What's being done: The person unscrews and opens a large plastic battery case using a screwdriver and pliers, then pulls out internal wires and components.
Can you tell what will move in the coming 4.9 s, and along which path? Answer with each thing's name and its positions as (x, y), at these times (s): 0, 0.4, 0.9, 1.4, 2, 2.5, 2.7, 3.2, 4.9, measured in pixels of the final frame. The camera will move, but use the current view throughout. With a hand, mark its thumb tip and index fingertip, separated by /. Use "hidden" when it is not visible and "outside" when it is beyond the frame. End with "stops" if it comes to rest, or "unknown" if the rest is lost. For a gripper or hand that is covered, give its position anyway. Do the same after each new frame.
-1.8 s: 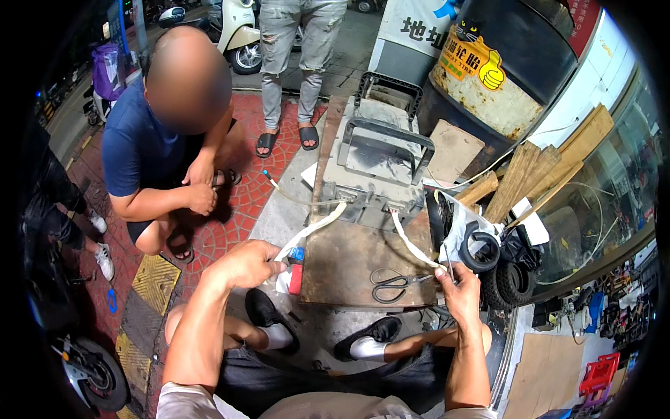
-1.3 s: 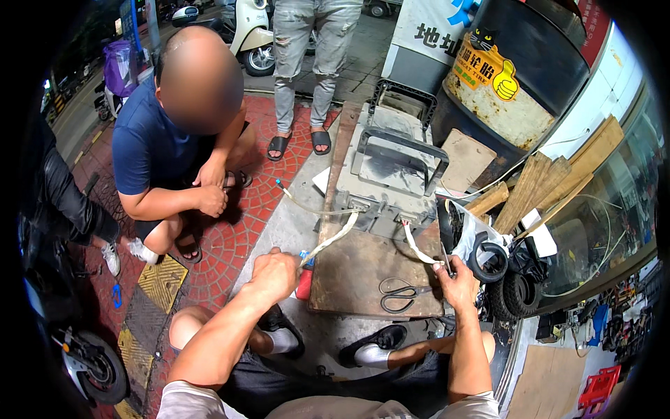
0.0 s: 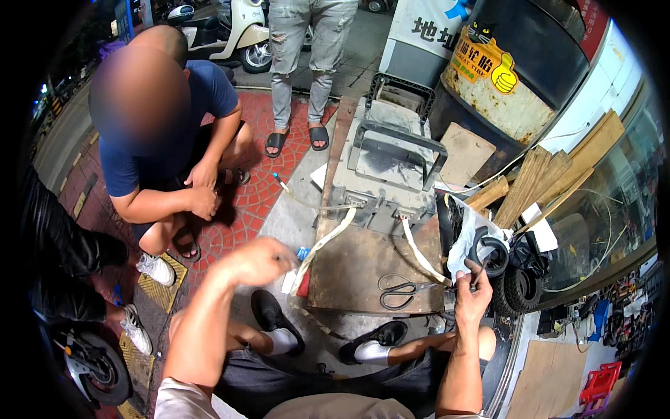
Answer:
green-handled screwdriver: (473, 277) (465, 193) (428, 187) (440, 195) (400, 260) (398, 255) (397, 257) (400, 263) (527, 317)
left hand: (287, 268)/(288, 265) (310, 127)/(301, 135) (375, 79)/(370, 84) (375, 74)/(375, 91) (373, 77)/(371, 94) (375, 78)/(372, 96) (374, 79)/(371, 95) (376, 79)/(372, 95) (337, 119)/(349, 130)
right hand: (460, 274)/(466, 262) (449, 190)/(452, 187) (419, 179)/(431, 177) (426, 192)/(439, 190) (395, 261)/(401, 252) (396, 260)/(402, 256) (396, 260)/(402, 256) (397, 267)/(404, 261) (519, 315)/(519, 318)

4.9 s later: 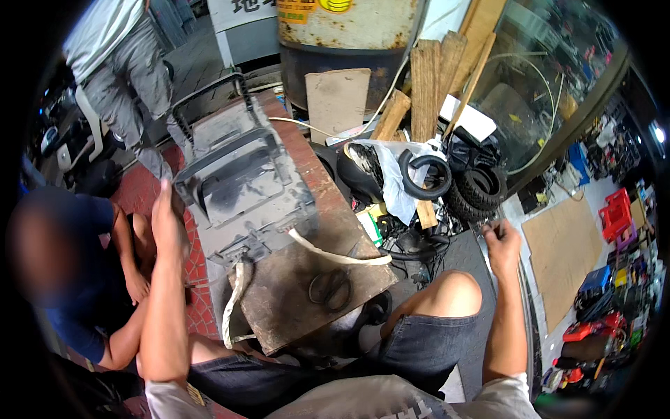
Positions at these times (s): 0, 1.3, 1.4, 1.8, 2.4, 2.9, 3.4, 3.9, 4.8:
large gray plastic battery case with handles and cables: (239, 178) (247, 185) (246, 186) (244, 182) (243, 197) (236, 191) (247, 186) (270, 234) (224, 154)
green-handled screwdriver: (497, 228) (401, 301) (402, 300) hidden hidden hidden hidden (390, 121) (317, 13)
left hand: (165, 180)/(187, 175) (147, 216)/(169, 218) (146, 215)/(167, 217) (155, 212)/(172, 202) (180, 205)/(200, 199) (194, 211)/(205, 203) (203, 191)/(221, 203) (114, 134)/(143, 154) (164, 98)/(140, 129)
right hand: (487, 231)/(489, 234) (397, 304)/(402, 303) (397, 304)/(403, 302) (400, 300)/(404, 298) (396, 198)/(394, 188) (298, 220)/(309, 205) (316, 207)/(331, 202) (341, 155)/(377, 164) (281, 38)/(308, 49)

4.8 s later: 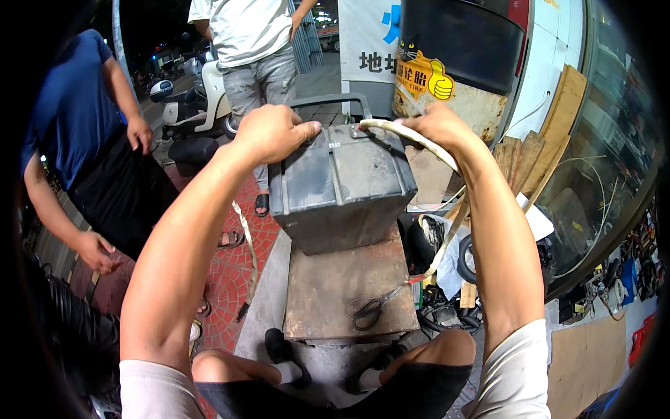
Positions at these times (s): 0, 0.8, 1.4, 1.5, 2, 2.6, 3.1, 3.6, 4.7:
green-handled screwdriver: (423, 110) (428, 226) (425, 213) (421, 208) (409, 197) (405, 197) (440, 211) (402, 210) (409, 229)
left hand: (319, 128)/(291, 137) (302, 116)/(283, 131) (306, 109)/(287, 127) (305, 111)/(285, 129) (302, 116)/(285, 130) stops
right hand: (398, 121)/(412, 133) (427, 264)/(437, 227) (443, 233)/(447, 226) (430, 227)/(441, 220) (407, 214)/(424, 207) (408, 222)/(420, 213) (447, 244)/(461, 234) (406, 237)/(421, 215) (407, 260)/(425, 231)

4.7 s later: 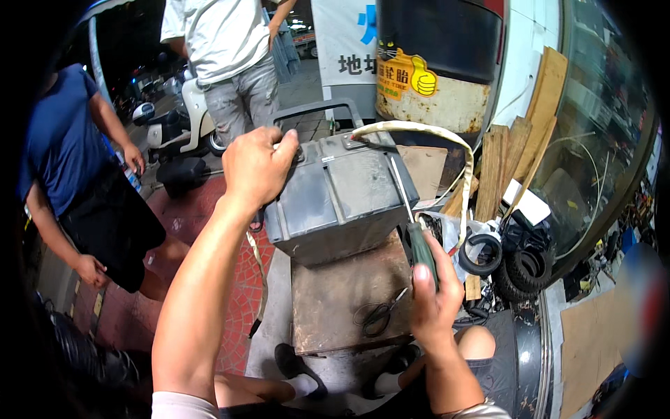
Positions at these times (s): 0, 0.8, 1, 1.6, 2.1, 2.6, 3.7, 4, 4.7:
green-handled screwdriver: (416, 233) (355, 233) (350, 234) (353, 233) (354, 232) (352, 232) (354, 227) (351, 225) (355, 231)
left hand: (294, 132)/(277, 149) (304, 130)/(281, 152) (304, 127)/(276, 154) (285, 123)/(283, 143) stops
right hand: (417, 264)/(431, 232) (354, 265)/(379, 238) (349, 272)/(371, 243) (351, 275)/(392, 245) (362, 273)/(380, 249) (360, 270)/(392, 245) (364, 272)/(384, 242) (355, 264)/(387, 241) (360, 263)/(387, 249)

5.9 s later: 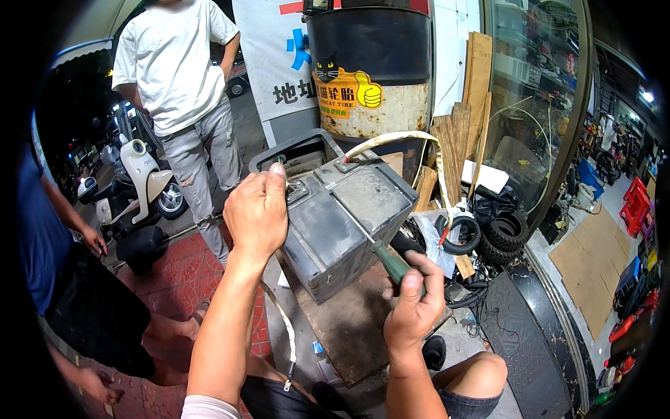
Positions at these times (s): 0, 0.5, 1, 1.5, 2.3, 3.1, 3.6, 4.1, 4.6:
green-handled screwdriver: (382, 252) (395, 240) (374, 169) (314, 116) (396, 249) (380, 251) (383, 250) stops
right hand: (394, 279)/(409, 260) (420, 277)/(439, 263) (369, 182)/(363, 154) (290, 84)/(288, 79) (433, 267)/(419, 257) (398, 276)/(411, 256) (400, 278)/(422, 254) (409, 273)/(419, 254) (413, 273)/(426, 251)

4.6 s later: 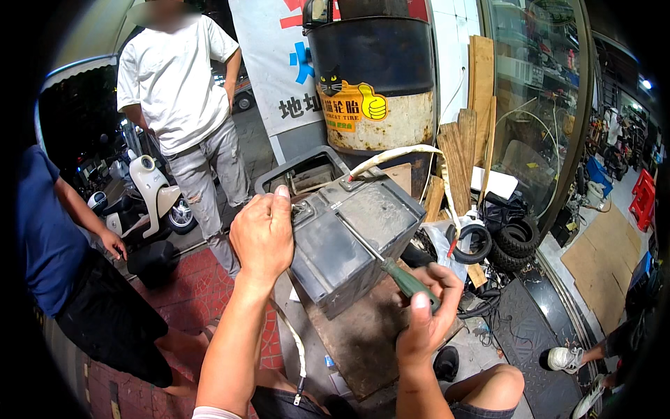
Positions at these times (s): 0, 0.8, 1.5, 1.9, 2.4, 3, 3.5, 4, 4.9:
large gray plastic battery case with handles and cables: (352, 239) (351, 237) (342, 234) (344, 235) (351, 235) (356, 235) (350, 234) (356, 235) (389, 253)
green-handled screwdriver: (394, 270) (413, 266) (397, 141) (369, 142) (404, 158) (415, 172) (434, 181) (422, 278) (536, 295)
left hand: (284, 189)/(281, 208) (287, 188)/(281, 207) (366, 254)/(304, 208) (361, 255)/(310, 210) (368, 258)/(316, 211) (373, 263)/(347, 221) (375, 266)/(361, 240) (369, 270)/(368, 240) (367, 261)/(358, 238)
right hand: (419, 293)/(433, 269) (430, 291)/(448, 273) (413, 113)/(395, 107) (374, 118)/(353, 118) (429, 122)/(390, 123) (444, 138)/(400, 141) (478, 148)/(429, 142) (402, 265)/(399, 267) (523, 298)/(516, 298)

